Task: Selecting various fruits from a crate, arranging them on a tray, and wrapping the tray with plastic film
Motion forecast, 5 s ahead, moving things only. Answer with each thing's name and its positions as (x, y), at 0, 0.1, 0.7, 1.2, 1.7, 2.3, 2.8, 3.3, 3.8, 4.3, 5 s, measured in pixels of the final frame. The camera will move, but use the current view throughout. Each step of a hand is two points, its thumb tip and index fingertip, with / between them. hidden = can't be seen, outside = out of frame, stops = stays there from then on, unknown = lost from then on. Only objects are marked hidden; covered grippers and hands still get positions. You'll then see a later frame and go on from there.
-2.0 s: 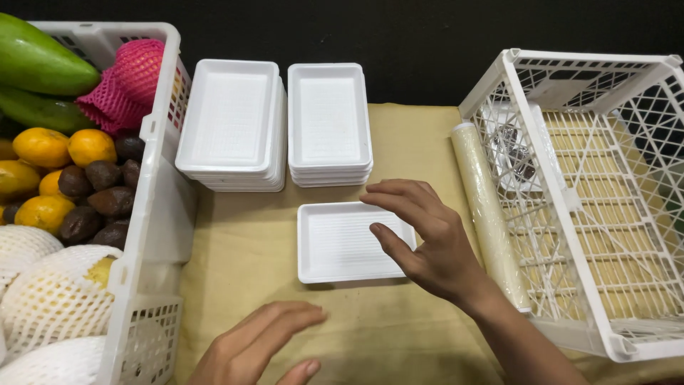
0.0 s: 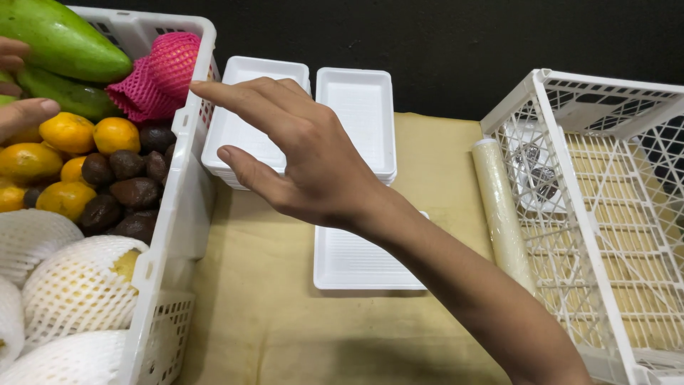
orange tangerine: (116, 136) (116, 136) (116, 136) (125, 133) (122, 134) (117, 124) (104, 120) (141, 125) (191, 134) (218, 147) (280, 169)
right hand: (225, 151)/(199, 90) (217, 149)/(191, 87) (207, 149)/(178, 94) (208, 160)/(181, 109) (166, 170)/(139, 118) (180, 158)/(154, 107) (191, 143)/(163, 94) (196, 153)/(194, 50) (192, 180)/(233, 51) (212, 181)/(230, 83) (272, 196)/(284, 124)

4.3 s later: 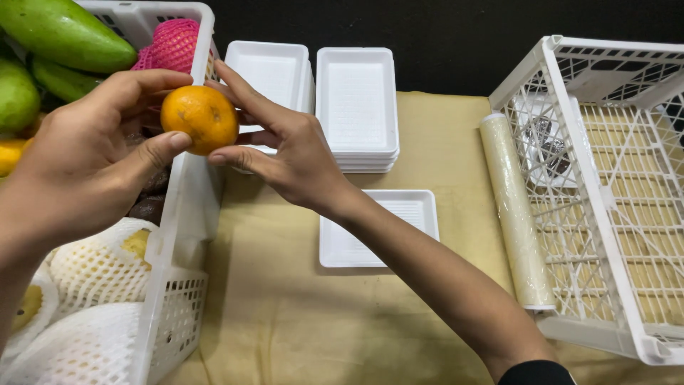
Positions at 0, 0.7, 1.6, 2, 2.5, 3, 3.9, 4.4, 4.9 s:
orange tangerine: (200, 119) (259, 135) (314, 169) (328, 183) (343, 188) (344, 193) (345, 198) stops
left hand: (182, 139)/(189, 82) (242, 164)/(245, 104) (299, 195)/(302, 139) (323, 216)/(306, 158) (336, 209)/(325, 169) (337, 211)/(329, 173) (338, 213)/(333, 183) stops
right hand: (209, 161)/(221, 64) (267, 173)/(274, 102) (319, 203)/(326, 136) (335, 213)/(336, 152) (348, 213)/(350, 160) (346, 214)/(349, 168) (346, 216)/(349, 177) stops

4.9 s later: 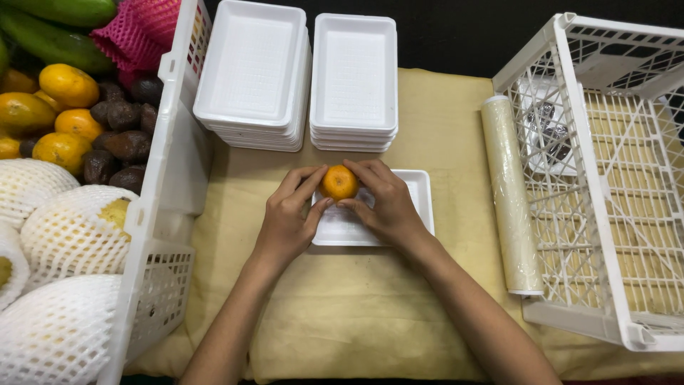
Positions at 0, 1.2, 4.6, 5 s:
left hand: (330, 199)/(327, 167) (325, 214)/(322, 174) unknown
right hand: (340, 201)/(344, 162) (342, 206)/(341, 160) (54, 57)/outside (64, 86)/(69, 43)

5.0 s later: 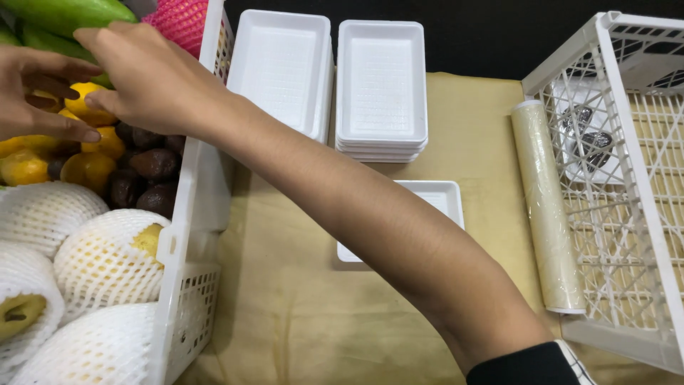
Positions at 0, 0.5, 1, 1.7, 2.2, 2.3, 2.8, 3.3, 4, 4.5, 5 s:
round brown snake fruit: (147, 138) hidden hidden hidden hidden hidden hidden hidden hidden hidden (135, 87)
left hand: (92, 140)/(98, 72) (113, 156)/(117, 128) (111, 155)/(119, 135) (120, 148)/(116, 134) (122, 144)/(115, 134) (120, 145)/(113, 135) (116, 133)/(119, 121) (110, 132)/(107, 125) (108, 137)/(114, 127) (115, 136)/(124, 132) (111, 130)/(133, 121)
right hand: (85, 101)/(89, 58) (114, 104)/(98, 85) (113, 119)/(104, 104) (149, 144)/(111, 114) (134, 134)/(107, 112) (129, 128)/(104, 106) (118, 120)/(96, 93) (109, 112)/(92, 95) (137, 108)/(112, 95) (139, 98)/(117, 80) (142, 94)/(129, 76)

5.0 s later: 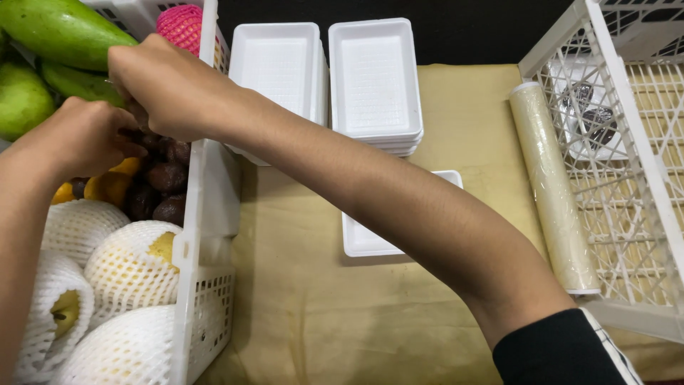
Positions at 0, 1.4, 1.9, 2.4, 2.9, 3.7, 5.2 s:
slender brown snake fruit: hidden (95, 115) (100, 112) (130, 115) (160, 121) (213, 150) (321, 198)
round brown snake fruit: (136, 108) (163, 98) (184, 96) (218, 106) (258, 104) (321, 112) (406, 134)
left hand: (124, 149)/(143, 139) (92, 124)/(99, 91) (88, 128)/(97, 90) (121, 131)/(126, 93) (157, 140)/(152, 95) (215, 167)/(209, 120) (329, 222)/(303, 169)
right hand: (145, 113)/(132, 98) (188, 108)/(154, 86) (203, 118)/(148, 72) (232, 133)/(195, 80) (278, 132)/(249, 77) (331, 139)/(324, 88) (406, 162)/(420, 107)

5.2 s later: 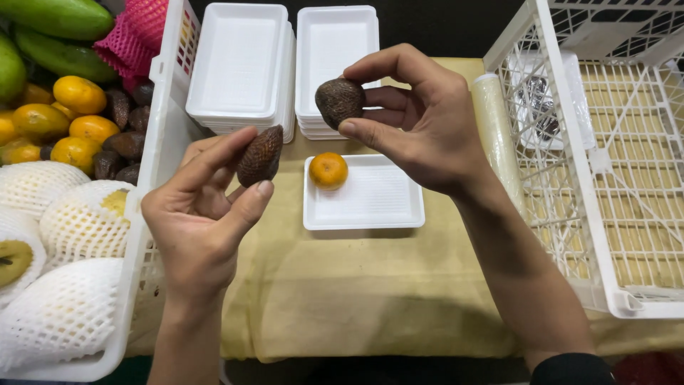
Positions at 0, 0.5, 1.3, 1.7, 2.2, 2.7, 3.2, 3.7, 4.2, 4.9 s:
slender brown snake fruit: (261, 157) (292, 166) (315, 181) (318, 190) (322, 196) (323, 203) stops
round brown snake fruit: (340, 102) (354, 116) (360, 155) (355, 175) (355, 186) (353, 197) (349, 203) stops
left hand: (268, 180)/(245, 129) (302, 192)/(278, 146) (322, 199)/(308, 162) (330, 207)/(312, 174) (335, 214)/(317, 185) (335, 218)/(320, 190) (332, 224)/(322, 195) stops
right hand: (341, 128)/(353, 77) (352, 137)/(355, 87) (357, 170)/(362, 131) (356, 188)/(359, 155) (355, 198)/(358, 169) (348, 209)/(355, 183) (344, 213)/(353, 192) (346, 213)/(355, 194) (349, 213)/(358, 193) (352, 215)/(356, 194)

